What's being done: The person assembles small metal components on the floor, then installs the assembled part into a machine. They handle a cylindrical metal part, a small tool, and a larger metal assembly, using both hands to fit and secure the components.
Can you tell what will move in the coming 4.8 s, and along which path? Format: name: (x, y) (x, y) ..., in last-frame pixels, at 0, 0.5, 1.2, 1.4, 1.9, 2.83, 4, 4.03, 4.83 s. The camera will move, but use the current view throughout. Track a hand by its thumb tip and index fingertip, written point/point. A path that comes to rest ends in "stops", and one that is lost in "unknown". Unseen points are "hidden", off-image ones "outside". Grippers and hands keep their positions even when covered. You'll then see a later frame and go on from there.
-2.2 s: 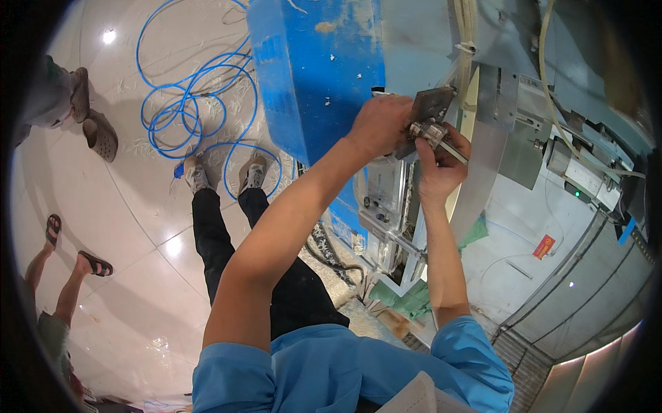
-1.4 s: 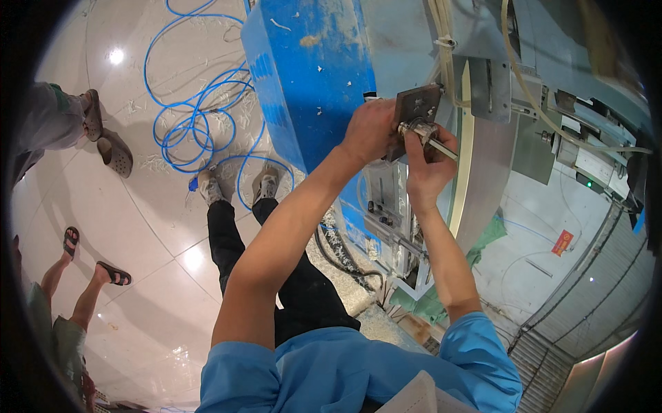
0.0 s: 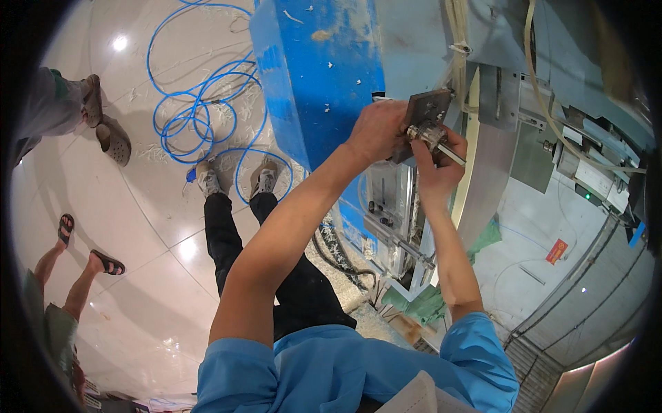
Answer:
right hand: (410, 145)/(438, 124) (412, 151)/(441, 127) (405, 149)/(436, 122) (406, 150)/(438, 118) (407, 154)/(438, 120) (415, 154)/(445, 120) (420, 160)/(450, 123) (421, 160)/(451, 122) (423, 156)/(452, 119)

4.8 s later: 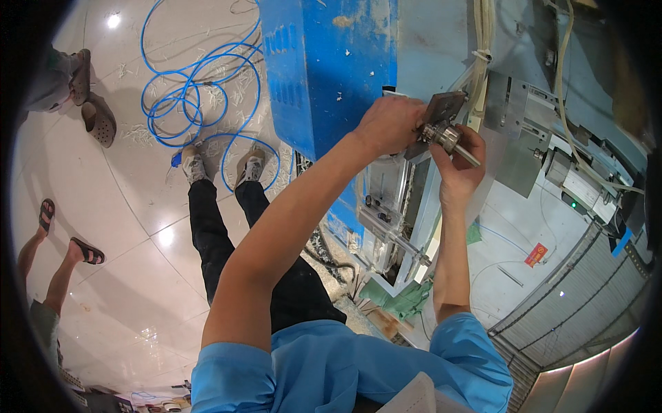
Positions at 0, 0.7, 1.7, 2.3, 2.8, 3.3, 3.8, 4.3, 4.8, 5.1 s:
right hand: (429, 154)/(461, 121) (433, 157)/(455, 125) (429, 152)/(458, 127) (426, 148)/(456, 127) (423, 152)/(451, 131) (421, 152)/(449, 134) (420, 152)/(451, 127) (416, 149)/(446, 122) (415, 144)/(444, 121) (416, 151)/(445, 121)

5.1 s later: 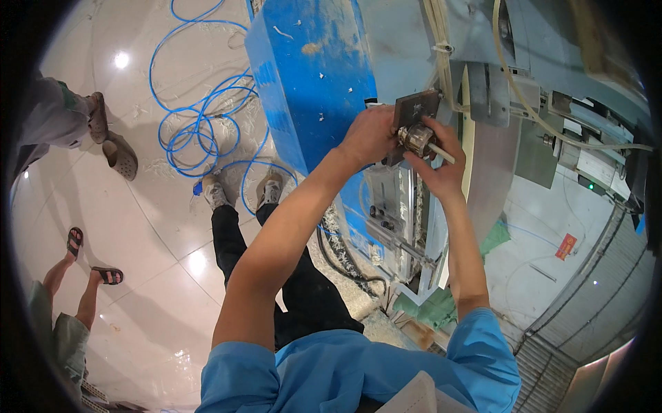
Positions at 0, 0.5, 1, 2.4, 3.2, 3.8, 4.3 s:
left hand: (400, 138)/(406, 120) (398, 137)/(402, 122) (397, 139)/(402, 122) (401, 135)/(408, 119) (390, 137)/(400, 111) (180, 282)/(176, 272) (180, 303)/(178, 295)
right hand: (406, 157)/(430, 122) (404, 152)/(430, 120) (403, 149)/(428, 123) (414, 156)/(439, 124) (411, 219)/(416, 203) (333, 287)/(336, 280) (392, 279)/(392, 278)

